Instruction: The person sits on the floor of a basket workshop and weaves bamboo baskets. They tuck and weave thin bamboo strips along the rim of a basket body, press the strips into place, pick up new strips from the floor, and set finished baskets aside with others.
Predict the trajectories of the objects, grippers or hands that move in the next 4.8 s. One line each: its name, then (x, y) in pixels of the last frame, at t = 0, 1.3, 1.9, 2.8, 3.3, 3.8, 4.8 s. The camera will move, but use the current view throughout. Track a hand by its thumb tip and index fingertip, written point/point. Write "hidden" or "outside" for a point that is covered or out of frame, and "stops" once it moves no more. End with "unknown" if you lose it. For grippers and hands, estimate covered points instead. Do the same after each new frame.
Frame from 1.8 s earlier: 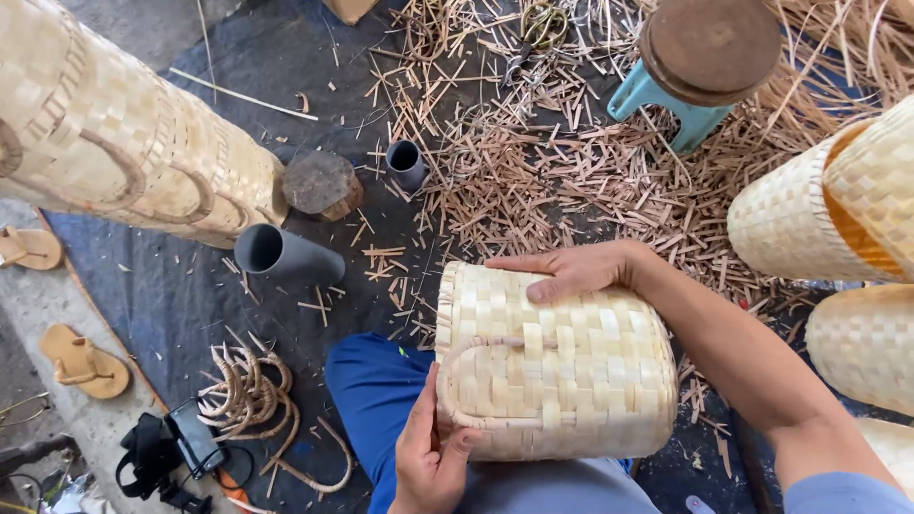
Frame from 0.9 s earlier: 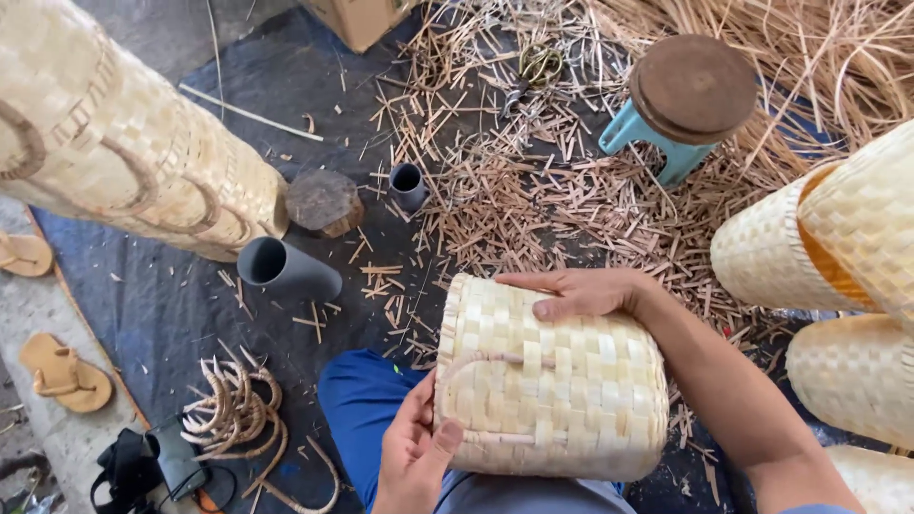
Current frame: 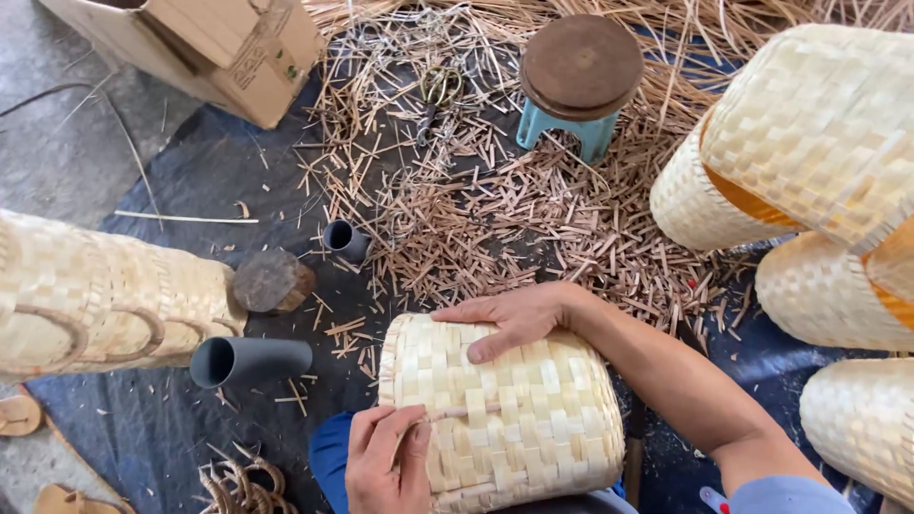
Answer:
woven bamboo basket with handles: (500, 411) (425, 408) (398, 394) (361, 446) (382, 412) (463, 432) (461, 421)
U-shaped rattan handle: hidden (581, 317) (494, 305) (450, 325) (545, 264) (408, 311) (405, 322)
left hand: (423, 424)/(415, 408) (309, 414)/(311, 394) (266, 424)/(267, 399) (238, 430)/(249, 441) (288, 409)/(279, 432) (387, 374)/(378, 370) (421, 411)/(368, 346)
right hand: (474, 361)/(437, 316) (593, 352)/(591, 346) (498, 379)/(478, 315) (475, 460)/(447, 359) (558, 306)/(529, 256) (417, 317)/(381, 312) (397, 333)/(381, 329)

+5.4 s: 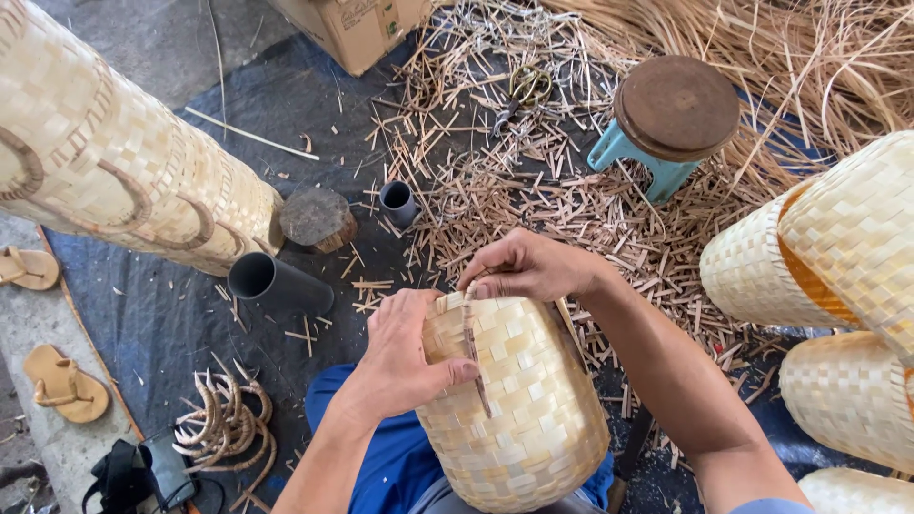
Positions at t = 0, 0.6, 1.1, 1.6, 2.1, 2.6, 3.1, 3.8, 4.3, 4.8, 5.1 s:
woven bamboo basket with handles: (510, 400) (519, 394) (522, 383) (520, 384) (514, 388) (510, 392) (510, 397) (507, 389) (505, 384) (519, 401) (509, 389)
U-shaped rattan handle: (486, 290) (499, 289) (517, 272) (522, 256) (540, 242) (527, 261) (509, 288) (493, 291) (487, 300) (474, 328) (475, 283)
left hand: (477, 375)/(440, 303) (494, 385)/(455, 292) (479, 383)/(445, 324) (521, 407)/(491, 374) (525, 403)/(485, 379) (529, 407)/(487, 381) (528, 411)/(487, 385) (521, 438)/(494, 418) (538, 432)/(491, 412) (476, 363)/(427, 329) (444, 320)/(440, 294)
right hand: (475, 297)/(459, 291) (496, 300)/(471, 285) (512, 279)/(490, 269) (521, 254)/(501, 256) (535, 250)/(517, 249) (524, 266)/(511, 260) (512, 291)/(498, 282) (492, 289)/(483, 284) (487, 304)/(483, 301) (467, 318)/(472, 308) (533, 332)/(493, 272)

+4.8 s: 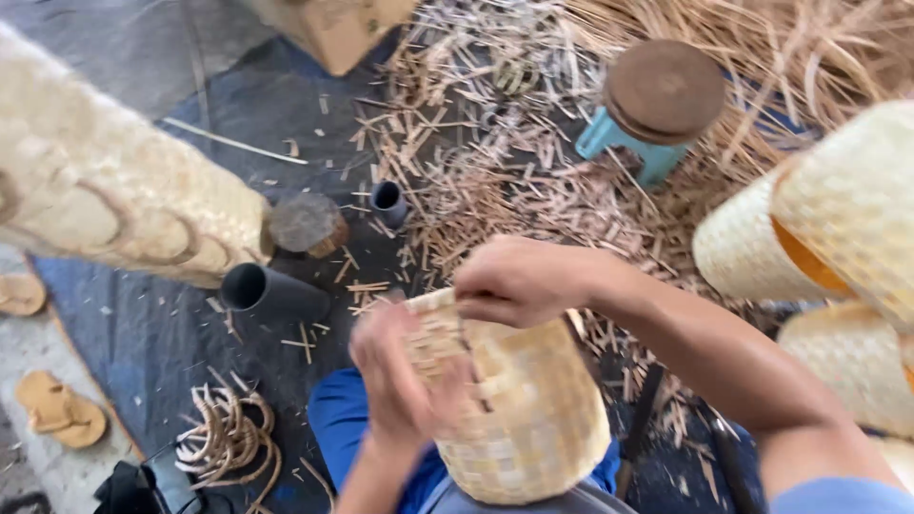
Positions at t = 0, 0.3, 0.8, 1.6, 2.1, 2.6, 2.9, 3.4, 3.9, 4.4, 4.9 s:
woven bamboo basket with handles: (514, 393) (504, 380) (487, 391) (504, 383) (503, 383) (508, 404) (508, 388) (517, 396) (498, 361) (494, 365) (492, 357)
U-shaped rattan handle: (466, 321) (465, 275) (442, 286) (434, 284) (446, 298) (460, 294) (467, 302) (474, 280) (431, 283) (428, 292) (439, 287)
left hand: (469, 356)/(417, 324) (435, 314)/(429, 288) (410, 294)/(416, 288) (394, 286)/(431, 282) (407, 301)/(439, 288) (432, 289)/(449, 289) (446, 291)/(458, 294) (479, 320)/(461, 288) (525, 426)/(497, 398) (532, 427)/(495, 405) (523, 415)/(483, 390)
right hand: (458, 312)/(462, 301) (525, 322)/(482, 262) (499, 372)/(453, 277) (455, 298)/(477, 292) (467, 314)/(481, 305) (472, 310)/(504, 305) (479, 323)/(510, 324) (477, 294)/(500, 284) (435, 291)/(467, 291) (428, 305)/(460, 302) (458, 301)/(476, 290)

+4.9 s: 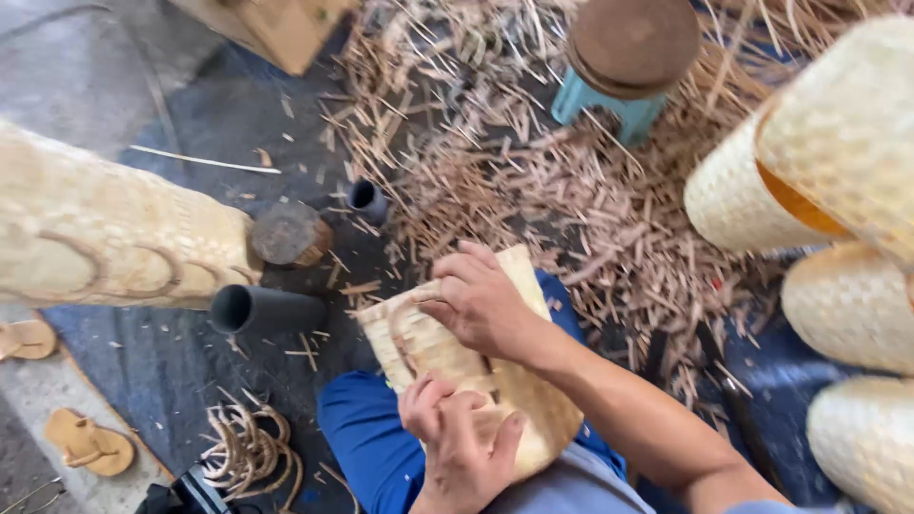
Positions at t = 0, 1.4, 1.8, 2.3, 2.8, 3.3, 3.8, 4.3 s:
woven bamboo basket with handles: (471, 364) (502, 344) (533, 368) (524, 381) (528, 383) (526, 367) (516, 384) (512, 379)
U-shaped rattan handle: (407, 303) (400, 317) (430, 376) (434, 383) (441, 387) (438, 408) (423, 415) (420, 405)
left hand: (511, 417)/(466, 398) (377, 373)/(402, 374) (444, 444)/(407, 410) (484, 447)/(466, 438) (495, 449)/(480, 441) (463, 459)/(414, 390) (448, 424)/(421, 383) (420, 415)/(414, 374)
right hand: (428, 313)/(445, 300) (533, 253)/(508, 220) (532, 290)/(503, 271) (518, 307)/(495, 296) (521, 310)/(497, 295) (527, 309)/(497, 280) (520, 330)/(490, 291) (510, 317)/(485, 286)

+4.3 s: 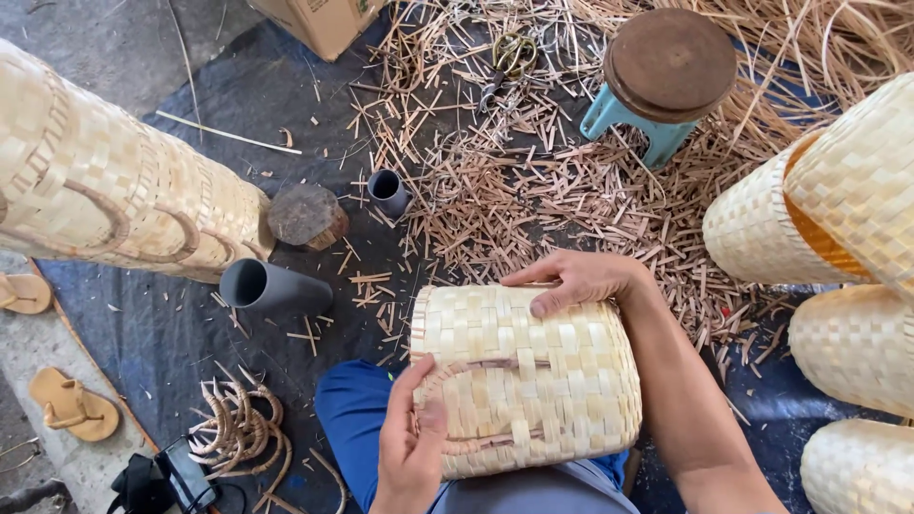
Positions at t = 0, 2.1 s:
woven bamboo basket with handles: (526, 378) (508, 297)
U-shaped rattan handle: (431, 393) (485, 234)
left hand: (431, 402)/(427, 360) (428, 363)/(393, 336)
right hand: (533, 316)/(504, 281) (622, 295)/(607, 276)

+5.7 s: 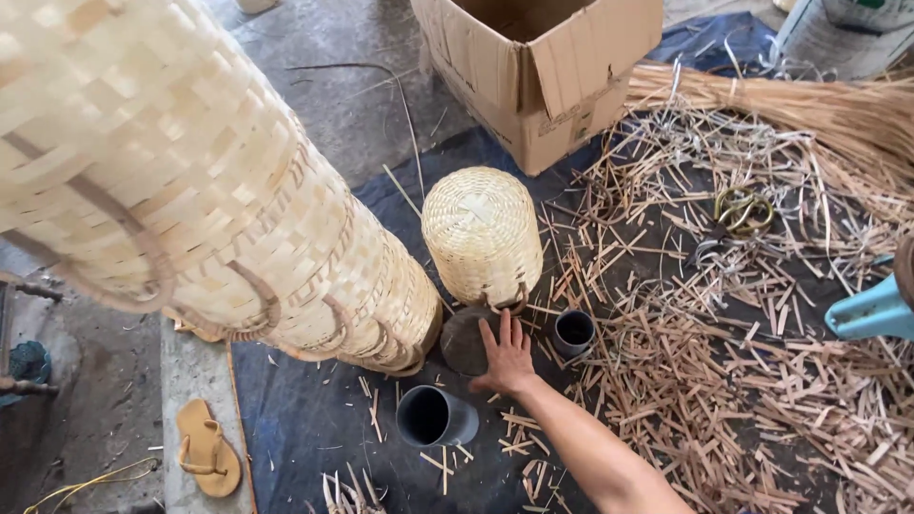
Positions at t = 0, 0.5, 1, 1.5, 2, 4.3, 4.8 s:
right hand: (473, 393)/(482, 320) (499, 423)/(519, 361) outside (722, 501)/(708, 460) (728, 485)/(726, 441) outside unknown

